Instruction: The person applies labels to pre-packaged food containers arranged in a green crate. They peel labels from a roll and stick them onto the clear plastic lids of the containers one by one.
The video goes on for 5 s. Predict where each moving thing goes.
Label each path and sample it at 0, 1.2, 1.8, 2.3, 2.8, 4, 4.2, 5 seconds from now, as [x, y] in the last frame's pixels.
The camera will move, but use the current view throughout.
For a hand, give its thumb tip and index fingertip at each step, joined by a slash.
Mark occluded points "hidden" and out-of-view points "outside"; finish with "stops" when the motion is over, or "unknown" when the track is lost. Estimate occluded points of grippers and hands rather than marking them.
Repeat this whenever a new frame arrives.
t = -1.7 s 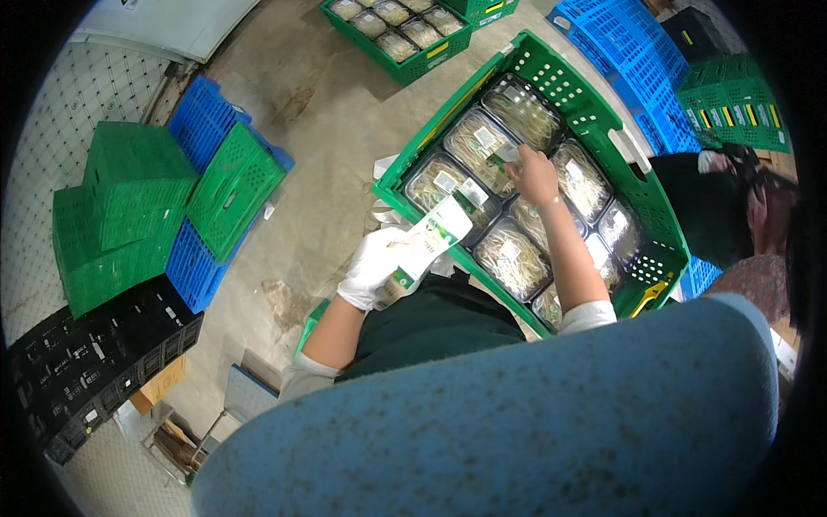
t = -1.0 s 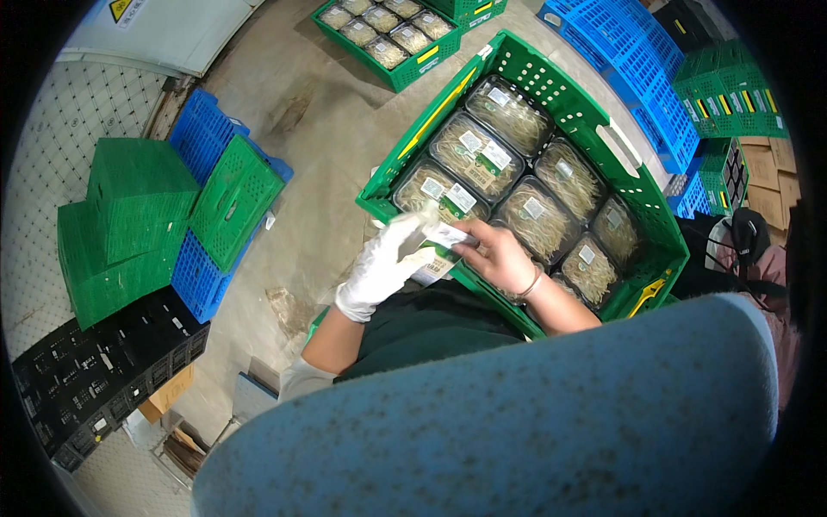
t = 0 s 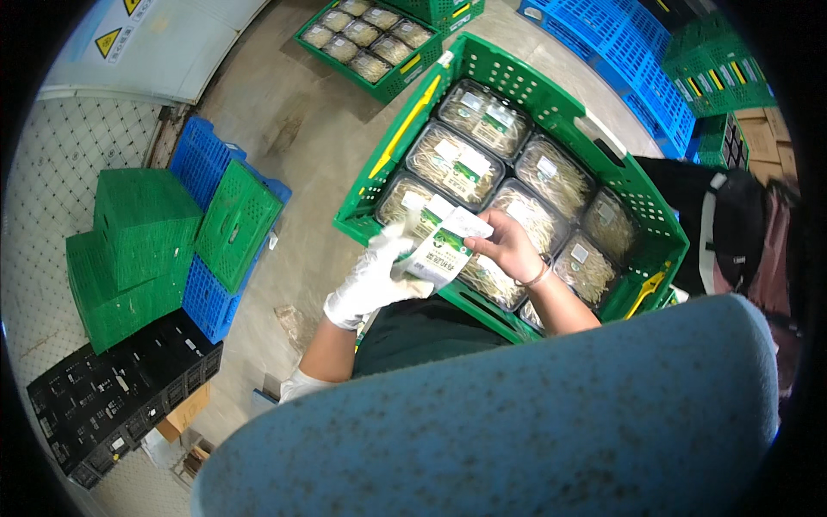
strip of green and white labels: [442, 253] [494, 312] [472, 300] [444, 318] [477, 326] [492, 329] [498, 340] [494, 310]
left hand: [429, 278]/[425, 240] [480, 302]/[476, 298] [459, 307]/[464, 299] [439, 321]/[440, 323] [470, 321]/[474, 314] [493, 323]/[501, 308] [504, 329]/[521, 313] [477, 320]/[482, 309]
right hand: [464, 244]/[465, 227] [518, 290]/[524, 278] [495, 297]/[499, 275] [520, 267]/[531, 262] [510, 319]/[511, 302] [568, 309]/[571, 300] [573, 308]/[587, 292] [601, 271]/[612, 250]

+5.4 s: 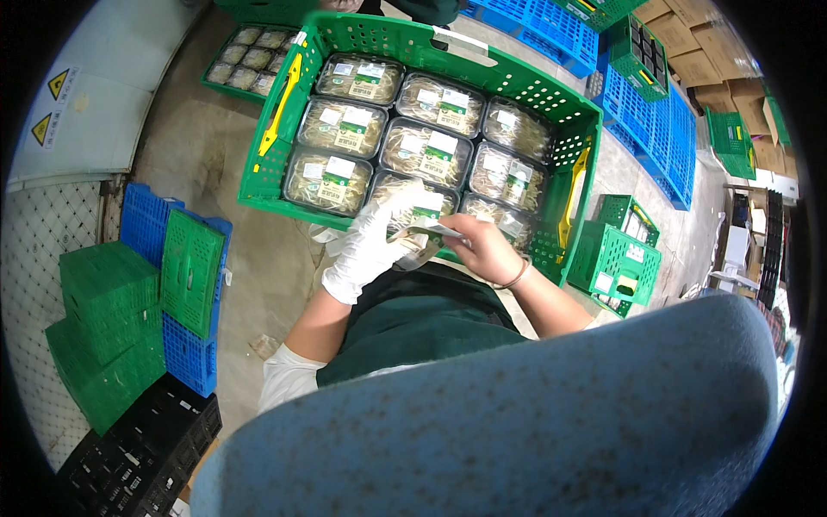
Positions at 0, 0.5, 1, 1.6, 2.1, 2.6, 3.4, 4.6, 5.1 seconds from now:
strip of green and white labels: [424, 240] [400, 238] [359, 244] [331, 228] [322, 237] [333, 321] [454, 427] [609, 380] [629, 357]
left hand: [417, 229]/[418, 189] [385, 251]/[383, 247] [347, 247]/[352, 236] [322, 223]/[335, 201] [311, 231]/[319, 218] [322, 317]/[321, 302] [450, 424]/[461, 410] [611, 380]/[616, 356] [621, 361]/[620, 359]
right hand: [447, 243]/[442, 228] [543, 138]/[543, 125] [528, 149]/[531, 116] [502, 256]/[512, 225] [510, 217]/[520, 196] [483, 190]/[495, 160] [524, 516]/outside [663, 450]/[672, 438] [665, 397]/[670, 374]

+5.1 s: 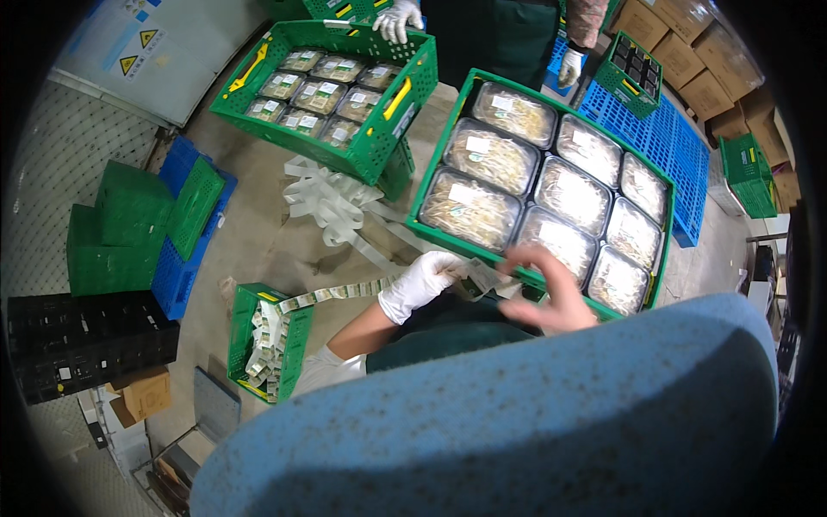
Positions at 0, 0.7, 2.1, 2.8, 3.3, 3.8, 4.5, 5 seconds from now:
strip of green and white labels: [481, 277] [445, 273] [477, 211] [541, 218] [551, 239] [565, 259] [546, 287] [515, 290]
left hand: [462, 275]/[465, 276] [439, 276]/[452, 255] [473, 220]/[472, 223] [551, 220]/[550, 214] [540, 243]/[542, 242] [556, 262]/[550, 260] [546, 284]/[545, 277] [508, 297]/[509, 291]
right hand: [505, 312]/[512, 261] [503, 196]/[514, 175] [539, 115]/[543, 105] [559, 216]/[558, 205] [607, 162]/[625, 146] [593, 229]/[596, 221] [564, 294]/[564, 281] [567, 262]/[575, 244]

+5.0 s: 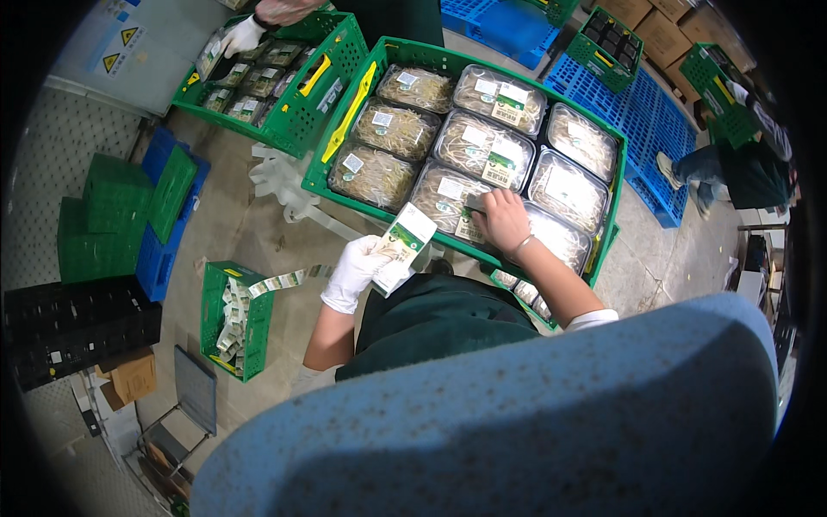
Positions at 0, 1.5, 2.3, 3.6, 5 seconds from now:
strip of green and white labels: [402, 246] [512, 259] [497, 237] [398, 213] [342, 218]
left hand: [393, 253]/[397, 248] [507, 252]/[502, 247] [504, 229]/[506, 223] [386, 221]/[392, 211] [336, 223]/[345, 216]
right hand: [477, 218]/[486, 198] [545, 248]/[548, 241] [518, 245]/[519, 236] [506, 181]/[525, 150] [359, 196]/[364, 185]

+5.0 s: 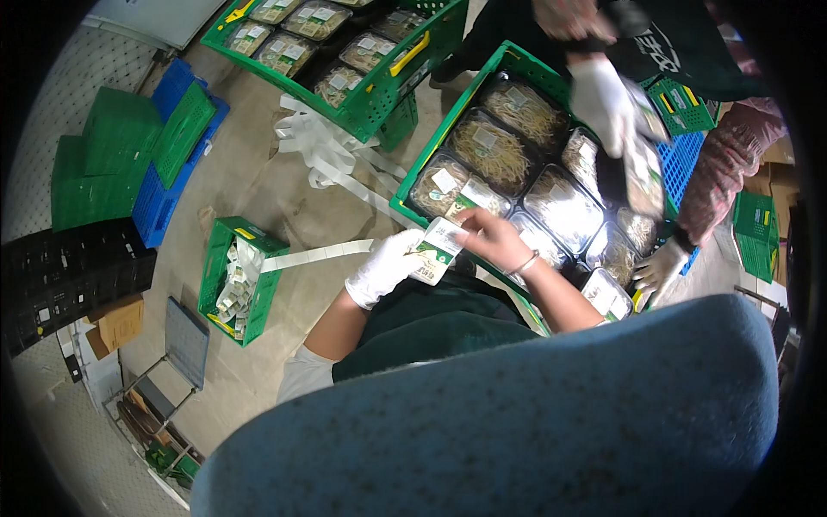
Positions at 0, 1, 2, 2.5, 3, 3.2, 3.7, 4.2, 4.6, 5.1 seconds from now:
strip of green and white labels: [434, 252] [458, 237] [471, 217] [540, 230] [530, 260] [533, 271] [508, 276] [532, 290] [484, 284] [545, 304]
left hand: [427, 257]/[436, 249] [456, 227]/[460, 219] [462, 224]/[465, 215] [521, 249]/[516, 249] [518, 269]/[522, 255] [527, 269]/[526, 260] [501, 278]/[501, 274] [528, 280]/[525, 279] [474, 290]/[478, 284] [553, 301]/[557, 294]
right hand: [460, 235]/[462, 218] [476, 242]/[478, 227] [540, 128]/[561, 109] [589, 196]/[590, 191] [577, 225]/[564, 214] [552, 274]/[550, 262] [574, 221]/[590, 203] [546, 285]/[550, 280] [542, 257]/[552, 244] [559, 314]/[562, 304]

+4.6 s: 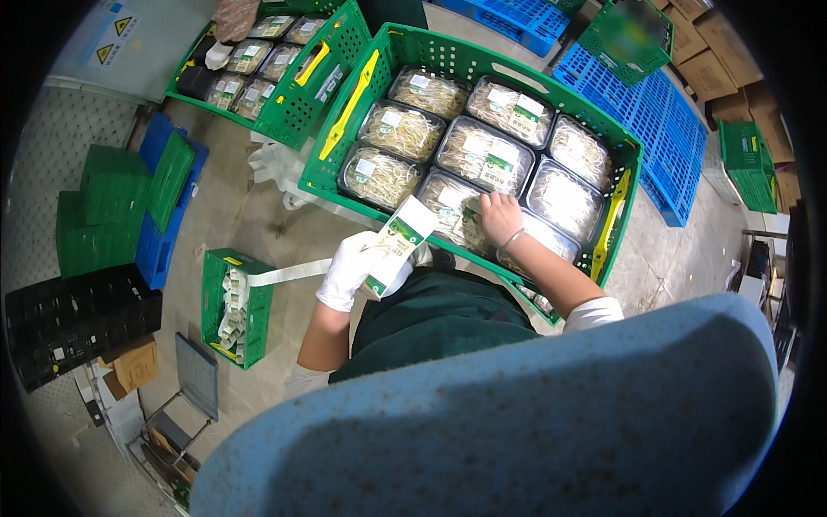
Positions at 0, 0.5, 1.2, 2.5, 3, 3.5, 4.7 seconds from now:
strip of green and white labels: [397, 243] [462, 248] [478, 258] [453, 246] [476, 246] [443, 221] [322, 245]
left hand: [386, 250]/[392, 245] [468, 242]/[473, 234] [470, 255]/[474, 249] [450, 239]/[461, 223] [478, 231]/[487, 225] [431, 228]/[428, 226] [318, 255]/[317, 253]
right hand: [477, 214]/[484, 198] [483, 256]/[485, 245] [546, 251]/[555, 227] [547, 249]/[557, 229] [489, 254]/[499, 232] [597, 165]/[598, 148] [400, 178]/[401, 156]

